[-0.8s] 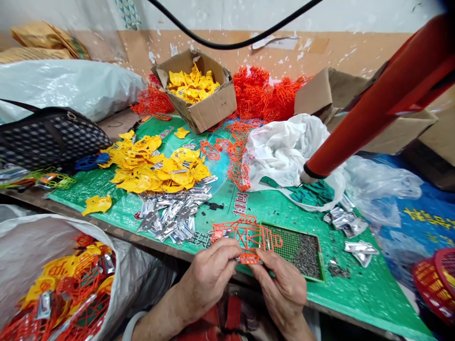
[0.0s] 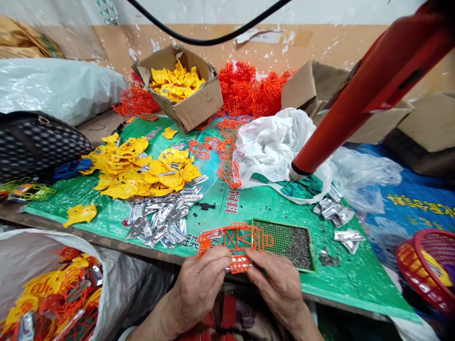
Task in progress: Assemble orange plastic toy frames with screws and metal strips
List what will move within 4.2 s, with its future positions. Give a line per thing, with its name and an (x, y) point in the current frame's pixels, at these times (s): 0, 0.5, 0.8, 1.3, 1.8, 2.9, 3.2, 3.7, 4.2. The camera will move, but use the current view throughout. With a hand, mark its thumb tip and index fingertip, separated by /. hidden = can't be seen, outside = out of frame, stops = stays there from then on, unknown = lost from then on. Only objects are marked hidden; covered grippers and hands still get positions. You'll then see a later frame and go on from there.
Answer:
orange plastic lattice frame: (236, 243) (236, 246) (234, 256) (227, 271) (231, 275) (230, 260) stops
red electric screwdriver: (359, 99) (359, 99) (359, 99) (359, 99) (359, 99) (339, 201) (337, 207) (335, 209) (341, 209)
silver metal strip: (238, 254) (238, 263) (237, 269) (233, 260) (231, 264) (230, 247) stops
left hand: (219, 264)/(234, 263) (220, 264)/(226, 279) (228, 277)/(233, 293) (237, 270)/(246, 271) (238, 261)/(234, 270) (237, 241)/(237, 246) (238, 243)/(238, 248) stops
right hand: (251, 263)/(242, 256) (240, 268)/(238, 269) (235, 273)/(236, 271) (234, 260)/(237, 234) (321, 219)/(345, 204) (279, 220)/(283, 212) (279, 220)/(285, 218) (279, 223)/(282, 206) (282, 221)/(285, 206)

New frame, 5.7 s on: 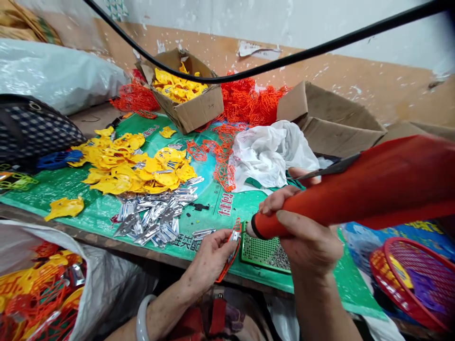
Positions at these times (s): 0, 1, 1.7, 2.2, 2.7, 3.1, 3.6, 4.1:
orange plastic lattice frame: (231, 254) (231, 257) (230, 242) (230, 244) (231, 244) (232, 244) (232, 249) (230, 252)
red electric screwdriver: (352, 194) (337, 194) (348, 208) (323, 214) (318, 214) (316, 212) (337, 201) (320, 200)
silver metal strip: (234, 242) (235, 241) (228, 233) (225, 234) (225, 236) (228, 238) (234, 240) (233, 241)
left hand: (243, 240)/(248, 239) (245, 241)/(247, 241) (236, 229)/(237, 229) (235, 232)/(234, 231) (233, 232)/(229, 239) (238, 231)/(230, 240) (241, 233)/(231, 241) (236, 233)/(229, 240)
right hand: (278, 210)/(293, 175) (256, 216)/(264, 195) (279, 220)/(288, 201) (268, 225)/(274, 220) (266, 225)/(273, 215) (264, 224)/(272, 211) (268, 220)/(286, 176) (251, 225)/(257, 221)

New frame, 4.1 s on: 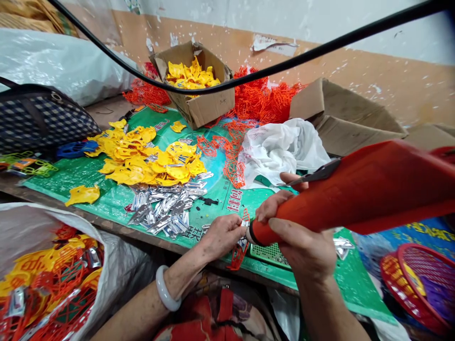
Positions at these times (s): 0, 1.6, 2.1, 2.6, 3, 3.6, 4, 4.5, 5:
orange plastic lattice frame: (240, 246) (196, 226) (180, 228) (179, 244) (197, 243) (240, 246) (241, 248) (235, 249) (229, 242)
red electric screwdriver: (348, 197) (369, 154) (374, 131) stops
silver metal strip: (243, 236) (184, 228) (163, 239) hidden hidden hidden hidden hidden hidden
silver metal strip: (343, 243) (343, 243) (343, 243) (343, 243) (343, 243) (334, 233) (313, 235) (266, 239) (267, 230)
left hand: (246, 228)/(239, 235) (189, 229)/(189, 215) (174, 233)/(177, 220) (174, 230)/(179, 225) (199, 236)/(196, 228) (241, 248)/(237, 241) (240, 247)/(238, 242) (236, 249)/(235, 246) (224, 241)/(228, 237)
right hand: (268, 219)/(274, 216) (275, 208)/(317, 188) (210, 226)/(210, 224) (215, 232)/(214, 226) (223, 232)/(218, 222) (337, 240)/(326, 234) (321, 256)/(299, 248) (257, 247)/(253, 238) (261, 242)/(257, 230)

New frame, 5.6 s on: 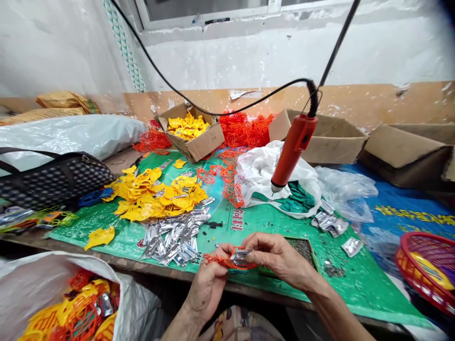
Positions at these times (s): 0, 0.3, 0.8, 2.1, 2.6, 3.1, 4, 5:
orange plastic lattice frame: (229, 261) (229, 250) (232, 243) (234, 239) (237, 245) (237, 245) (238, 249) (245, 246)
silver metal strip: hidden hidden hidden (225, 236) (229, 229) (229, 227) (231, 231) (244, 228)
silver metal strip: (241, 256) (233, 247) (229, 251) (230, 259) (243, 265) (244, 264) hidden hidden
left hand: (228, 269)/(233, 265) (213, 255)/(209, 232) (231, 255)/(242, 247) (226, 251)/(237, 252) (239, 266)/(247, 257) (238, 274)/(244, 260) (237, 275)/(247, 265) (228, 271)/(237, 267)
right hand: (243, 256)/(247, 260) (239, 249)/(242, 256) (240, 254)/(239, 254) unknown

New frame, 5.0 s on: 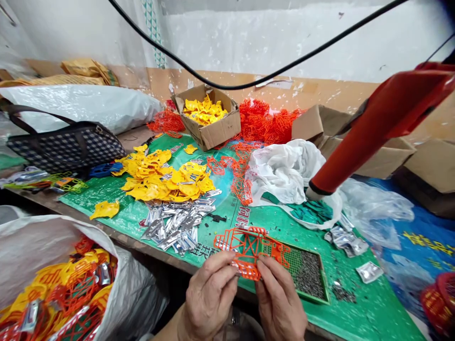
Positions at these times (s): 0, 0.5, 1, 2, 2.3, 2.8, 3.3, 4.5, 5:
orange plastic lattice frame: (250, 250) (248, 249) (238, 299) (228, 273) (225, 268) (238, 264) (239, 261) (248, 262) (250, 262)
red electric screwdriver: (373, 128) (373, 128) (373, 128) (360, 136) (333, 184) (343, 219) (342, 219) (366, 216) (351, 216)
silver metal strip: (252, 229) (250, 228) (222, 284) hidden hidden hidden hidden hidden hidden
silver metal strip: hidden hidden (244, 329) (228, 266) (226, 254) (237, 256) (239, 254) (248, 254) (250, 256)
right hand: (262, 279)/(257, 261) (263, 275)/(255, 263) (243, 327)/(242, 334) (323, 161)/(321, 144) (285, 206)/(294, 188) (288, 232)/(296, 227) (286, 236)/(294, 228) (297, 231)/(310, 220) (284, 235)/(303, 195)

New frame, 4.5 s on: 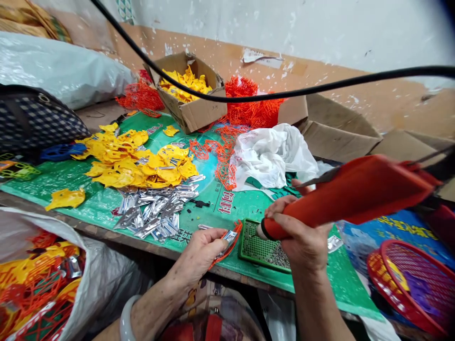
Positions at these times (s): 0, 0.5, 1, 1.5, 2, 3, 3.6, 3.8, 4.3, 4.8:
orange plastic lattice frame: (228, 245) (230, 245) (229, 246) (229, 250) (222, 243) (220, 247) (220, 249) (216, 256) (214, 259) (214, 262)
red electric screwdriver: (341, 198) (335, 198) (326, 198) (331, 200) (336, 204) (314, 209) (323, 208) (313, 205) (300, 204) (314, 215)
silver metal strip: (228, 238) (230, 239) (230, 240) (229, 241) (224, 234) (219, 240) (222, 243) (219, 245) (218, 248) (217, 254)
left hand: (235, 241)/(242, 244) (238, 241)/(241, 247) (237, 242)/(237, 251) (236, 246)/(238, 247) (232, 234)/(234, 237) (224, 237)/(222, 240) (229, 239)/(223, 241) stops
right hand: (275, 214)/(288, 204) (263, 219)/(284, 179) (250, 218)/(267, 189) (245, 225)/(251, 216) (270, 219)/(285, 208) (260, 222)/(269, 218) (255, 232)/(273, 200) (235, 234)/(250, 214) (225, 236)/(237, 223) (217, 246)/(223, 240)

